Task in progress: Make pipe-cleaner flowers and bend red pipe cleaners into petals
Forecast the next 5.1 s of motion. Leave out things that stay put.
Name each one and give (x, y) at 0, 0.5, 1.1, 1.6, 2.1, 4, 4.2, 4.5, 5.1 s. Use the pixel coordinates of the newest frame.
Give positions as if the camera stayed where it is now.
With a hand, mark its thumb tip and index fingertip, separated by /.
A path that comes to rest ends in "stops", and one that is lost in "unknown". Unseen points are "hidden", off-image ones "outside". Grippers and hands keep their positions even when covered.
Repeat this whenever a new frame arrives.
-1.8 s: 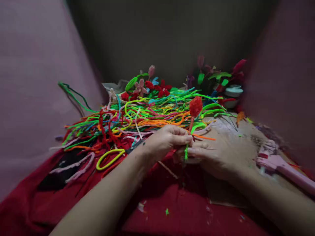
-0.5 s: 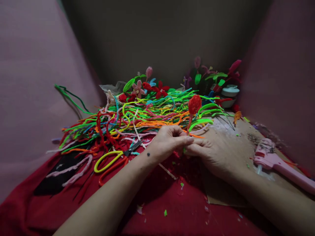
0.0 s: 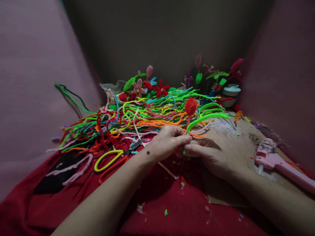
left hand: (193, 139)/(186, 146) (195, 139)/(188, 149) (194, 137)/(190, 145) (197, 138)/(187, 146) (197, 138)/(187, 149) (192, 138)/(187, 147) (192, 139)/(191, 146) (192, 133)/(190, 140) (194, 138)/(187, 148)

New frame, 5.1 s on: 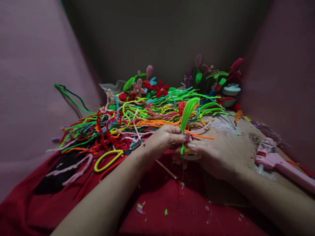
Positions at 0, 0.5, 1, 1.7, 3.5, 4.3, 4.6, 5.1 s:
red pipe-cleaner tulip with green leaf: (184, 123) (182, 122) (181, 121) (184, 118) (180, 118) (180, 117) (183, 117) (180, 119)
left hand: (194, 138)/(186, 147) (189, 137)/(180, 148) (189, 139)/(186, 148) (192, 135)/(185, 142) (192, 135)/(188, 137) (190, 133)/(190, 137) (191, 135)/(189, 134) (188, 136)/(190, 135)
right hand: (188, 146)/(176, 155) (187, 153)/(179, 159) (185, 154)/(179, 159) (186, 147)/(189, 156) (186, 145)/(187, 154) (188, 148)/(181, 154) (187, 147)/(184, 153) (188, 146)/(181, 156)

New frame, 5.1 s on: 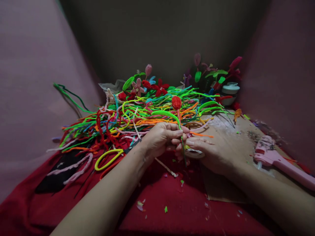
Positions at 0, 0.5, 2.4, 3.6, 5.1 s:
red pipe-cleaner tulip with green leaf: (179, 117) (186, 118) (187, 131) (185, 131) (190, 130)
roll of yellow-green tape: (194, 153) (190, 155) hidden hidden (202, 151)
scissors with red and yellow handles: (117, 157) (117, 157) hidden (158, 186) (123, 158)
right hand: (187, 144)/(180, 154) (186, 150)/(185, 163) (189, 153)/(184, 157) (187, 157)/(183, 162) (196, 144)/(185, 148)

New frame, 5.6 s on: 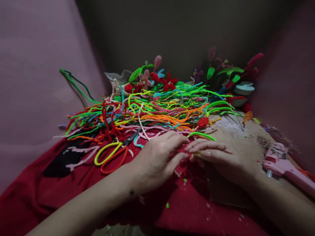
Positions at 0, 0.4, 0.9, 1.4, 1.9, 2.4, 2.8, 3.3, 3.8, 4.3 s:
red pipe-cleaner tulip with green leaf: (197, 129) (197, 129) (197, 129) (197, 129) (197, 129) (197, 129) (212, 125) (205, 129) (211, 125) (214, 124)
roll of yellow-green tape: (203, 157) (204, 156) (205, 155) (209, 158) (210, 155) hidden hidden hidden hidden hidden
left hand: (183, 153)/(189, 147) (199, 156)/(202, 152) (197, 156)/(197, 159) (205, 162)/(199, 157) (178, 145)/(172, 146) (176, 146)/(177, 148) (193, 153)/(195, 154) (200, 160)/(202, 160) (200, 152)/(195, 150) (204, 171)/(212, 153)
right hand: (201, 154)/(193, 153) (202, 154)/(196, 156) (199, 156)/(193, 143) (203, 164)/(197, 146) (203, 158)/(204, 153) (201, 152)/(195, 151) (199, 140)/(205, 145) (200, 148)/(201, 152) (199, 146)/(205, 160) (202, 146)/(205, 153)

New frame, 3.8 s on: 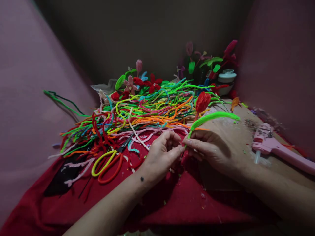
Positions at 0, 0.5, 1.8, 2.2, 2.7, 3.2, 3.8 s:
red pipe-cleaner tulip with green leaf: (196, 119) (199, 117) (193, 102) (171, 99) (169, 104) (168, 101) (165, 100)
blue pipe-cleaner flower with green leaf: hidden hidden hidden hidden (207, 72) (240, 18) (187, 86)
left hand: (186, 147)/(181, 145) (191, 164)/(197, 146) (194, 134)/(193, 144) (183, 121)/(180, 130) (178, 128)/(176, 135) (179, 126)/(178, 134) (179, 127)/(180, 134)
right hand: (184, 141)/(192, 153) (186, 141)/(191, 146) (195, 133)/(189, 134) (225, 99)/(222, 103) (221, 92)/(217, 93) (223, 80)/(221, 88) (182, 133)/(183, 136)

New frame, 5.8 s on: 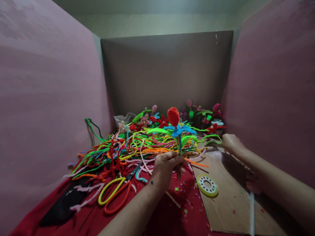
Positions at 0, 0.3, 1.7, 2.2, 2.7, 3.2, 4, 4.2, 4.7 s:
red pipe-cleaner tulip with green leaf: (176, 132) (175, 132) (184, 137) (188, 140) (200, 143) (199, 145) (177, 132) (174, 134) (168, 130)
roll of yellow-green tape: (208, 186) (208, 186) (208, 186) (208, 186) (208, 186) (208, 186) (211, 183) (213, 174) (199, 164)
blue pipe-cleaner flower with green leaf: (181, 132) (179, 130) (176, 134) (183, 136) (190, 139) (189, 141) (171, 131) (178, 132) (173, 128)
open red pipe-cleaner flower with green leaf: (215, 128) (236, 119) (203, 138) (208, 143) (218, 149) (216, 150) (189, 132) (186, 131) (180, 127)
left hand: (184, 158)/(184, 163) (184, 156)/(183, 159) (188, 162)/(185, 168) (190, 164)/(189, 172) (196, 167)/(193, 173) (196, 165)/(192, 174) (184, 158)/(188, 163) (186, 158)/(188, 162) (179, 153)/(180, 155)
right hand: (219, 140)/(221, 142) (224, 140)/(226, 144) (189, 160)/(195, 167) (186, 159)/(180, 167) (188, 158)/(182, 168) (189, 161)/(185, 165) (210, 187)/(200, 167) (211, 178)/(203, 160) (196, 167)/(191, 156)

